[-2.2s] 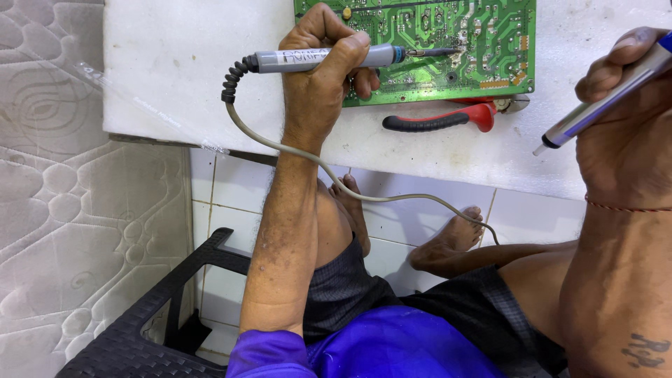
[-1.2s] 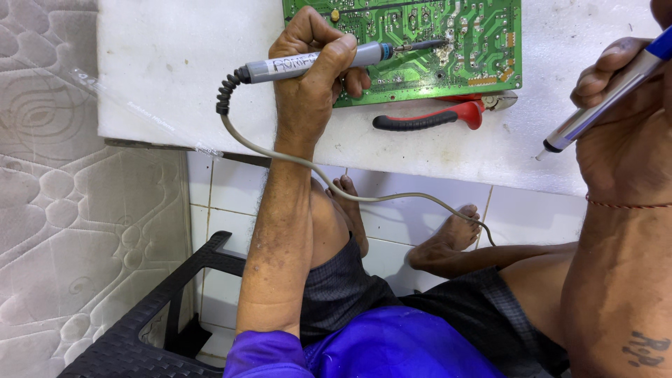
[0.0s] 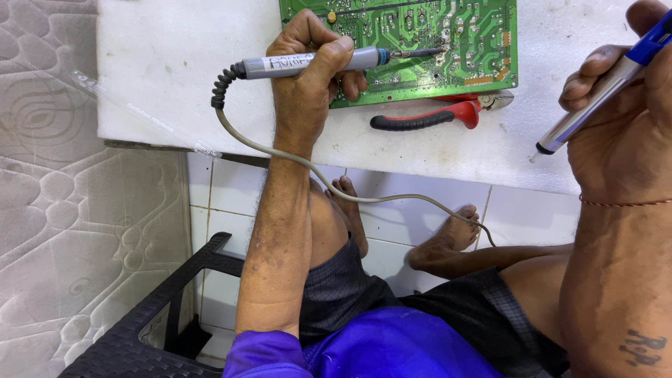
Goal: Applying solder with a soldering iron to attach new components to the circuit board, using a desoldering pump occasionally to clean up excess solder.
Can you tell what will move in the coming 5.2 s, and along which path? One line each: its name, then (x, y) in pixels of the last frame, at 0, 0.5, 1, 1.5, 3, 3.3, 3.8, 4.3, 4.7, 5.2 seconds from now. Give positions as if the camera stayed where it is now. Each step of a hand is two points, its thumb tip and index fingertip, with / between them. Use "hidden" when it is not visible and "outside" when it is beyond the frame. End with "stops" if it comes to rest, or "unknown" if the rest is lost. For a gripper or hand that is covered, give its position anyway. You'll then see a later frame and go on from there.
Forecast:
silver and blue desoldering pump: (612, 85) (613, 86) (615, 85) (595, 77) (583, 72) (579, 77) (574, 77) (574, 84) (574, 89) (574, 90)
left hand: (349, 42)/(332, 57) (349, 44)/(333, 57) (352, 41)/(335, 57) (351, 42)/(334, 58) (348, 35)/(334, 53) (347, 41)/(339, 57) (348, 35)/(343, 56) (349, 39)/(346, 55) (347, 43)/(343, 59) (347, 40)/(341, 51)
right hand: (671, 48)/(636, 21) outside/(638, 22) outside/(637, 22) (639, 42)/(599, 32) (625, 41)/(583, 35) (624, 40)/(582, 35) (615, 35)/(577, 35) (617, 37)/(579, 35) (624, 43)/(585, 35) (626, 45)/(583, 35)

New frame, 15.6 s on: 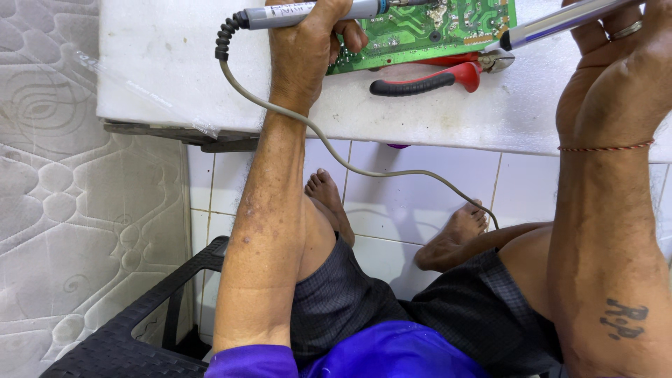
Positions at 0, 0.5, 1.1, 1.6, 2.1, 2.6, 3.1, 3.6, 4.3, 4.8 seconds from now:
grey soldering iron: (334, 11) (336, 11) (340, 12) (369, 67) (401, 92) (406, 94) (404, 95) (402, 94) (413, 95) (416, 99)
silver and blue desoldering pump: hidden (583, 11) (592, 11) (599, 10) (611, 14) (607, 17) (595, 17) (589, 18) (608, 16) (616, 13)
left hand: outside/(345, 25) outside/(345, 21) outside/(356, 11) (384, 48)/(378, 57) (412, 89)/(401, 89) (416, 95)/(407, 90) (416, 93)/(408, 93) (415, 90)/(404, 90) (424, 99)/(414, 99) (423, 97)/(419, 98)

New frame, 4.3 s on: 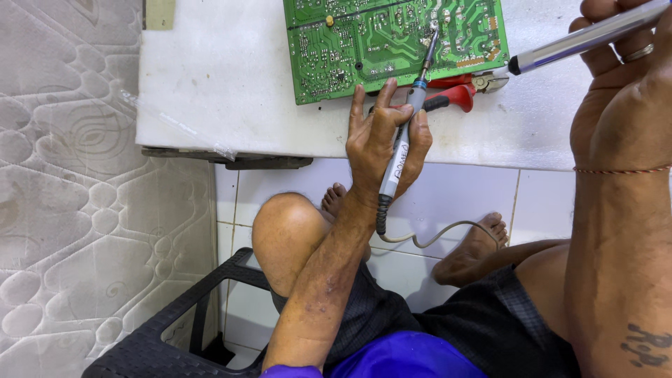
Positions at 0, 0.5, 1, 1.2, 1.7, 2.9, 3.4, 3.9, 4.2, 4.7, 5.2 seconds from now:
grey soldering iron: (408, 117) (411, 120) (402, 114) (397, 113) (396, 117) (376, 115) (375, 117) (378, 115) (378, 112) stops
silver and blue desoldering pump: (597, 35) (603, 31) (605, 34) (603, 34) (612, 34) (596, 41) (601, 43) (606, 41) (607, 41) (602, 43) (600, 62)
left hand: (420, 119)/(410, 120) (418, 117)/(414, 119) (410, 110)/(403, 114) (406, 107)/(398, 115) (401, 112)/(395, 121) (378, 107)/(375, 115) (374, 110)/(372, 118) (378, 111)/(372, 117) (384, 106)/(376, 113) stops
right hand: outside outside outside outside outside (671, 32)/(640, 1) outside/(637, 9) outside/(641, 5) outside/(643, 7) outside/(639, 8) (660, 14)/(614, 30)

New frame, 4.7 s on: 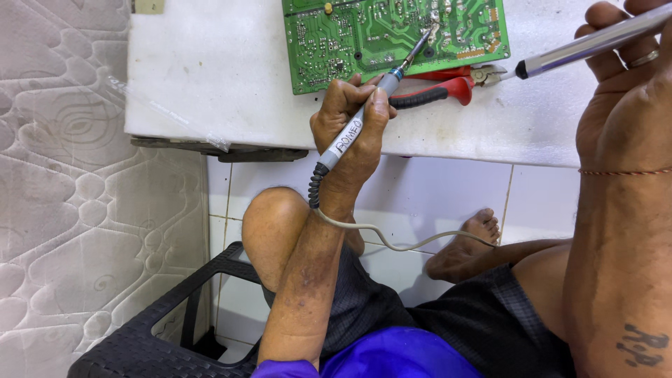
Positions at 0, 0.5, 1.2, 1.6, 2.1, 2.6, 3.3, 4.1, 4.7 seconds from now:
silver and blue desoldering pump: (602, 41) (599, 60) (546, 47) (546, 51) stops
right hand: outside/(639, 6) (660, 12)/(613, 28) (501, 41)/(532, 19) (502, 44)/(533, 21) stops

